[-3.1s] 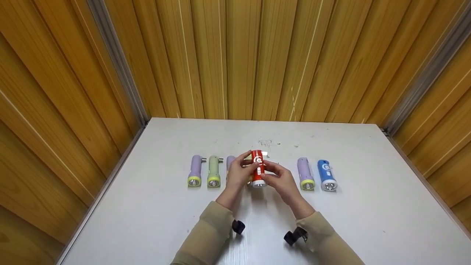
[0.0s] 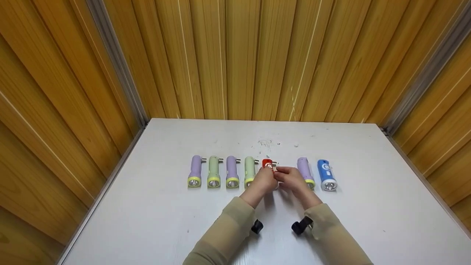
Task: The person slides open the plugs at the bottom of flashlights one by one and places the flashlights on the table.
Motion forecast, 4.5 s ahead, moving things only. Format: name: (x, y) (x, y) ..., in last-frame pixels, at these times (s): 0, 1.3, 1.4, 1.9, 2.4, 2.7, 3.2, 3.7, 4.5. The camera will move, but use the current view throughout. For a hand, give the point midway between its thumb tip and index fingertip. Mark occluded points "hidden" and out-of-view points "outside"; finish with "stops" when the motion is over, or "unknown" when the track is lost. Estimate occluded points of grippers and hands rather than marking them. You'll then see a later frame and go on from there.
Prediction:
purple flashlight with yellow rim: (305, 172) (305, 173) (305, 174) (304, 172) (302, 174) (301, 172) (298, 167) (290, 165) (277, 164)
left hand: (277, 180) (303, 176) (303, 177) (308, 180) (306, 181) (304, 179) (300, 174) (293, 171) (280, 172)
right hand: (279, 174) (314, 163) (314, 165) (312, 170) (309, 171) (308, 170) (305, 166) (297, 163) (284, 163)

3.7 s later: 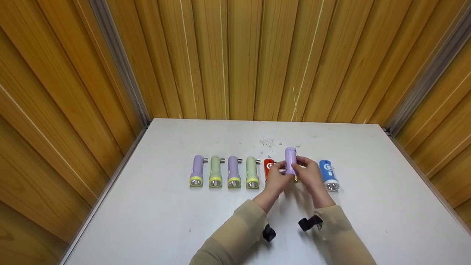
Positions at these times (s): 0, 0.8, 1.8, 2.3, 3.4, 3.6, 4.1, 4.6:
purple flashlight with yellow rim: (291, 165) (279, 164) (273, 168) (274, 169) (262, 179) stops
left hand: (294, 171) (281, 172) (278, 177) (278, 178) (263, 166) stops
right hand: (299, 163) (285, 163) (280, 167) (279, 168) (268, 176) stops

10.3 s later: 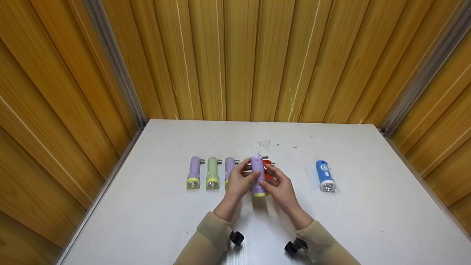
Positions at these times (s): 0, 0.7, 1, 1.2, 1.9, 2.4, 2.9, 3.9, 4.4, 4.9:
purple flashlight with yellow rim: (258, 177) (255, 175) (256, 174) (261, 172) (277, 167) (285, 167) (289, 170) (286, 175) stops
left hand: (259, 168) (256, 166) (258, 165) (262, 163) (279, 160) (287, 170) (295, 180) (298, 186) (298, 187) unknown
right hand: (266, 176) (263, 178) (265, 177) (269, 175) (285, 169) (294, 169) (297, 172) (294, 177) (295, 179) (298, 180)

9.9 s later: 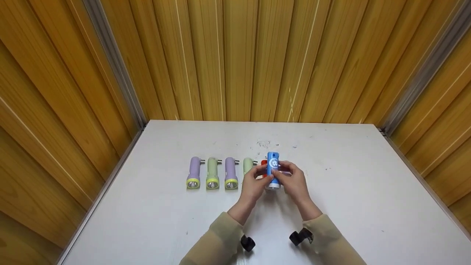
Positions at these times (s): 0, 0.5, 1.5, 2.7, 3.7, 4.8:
blue flashlight: (273, 171) (270, 175) (269, 176) (260, 182) stops
left hand: (274, 173) (271, 178) (271, 179) (260, 170) stops
right hand: (279, 168) (275, 172) (276, 173) (266, 179) stops

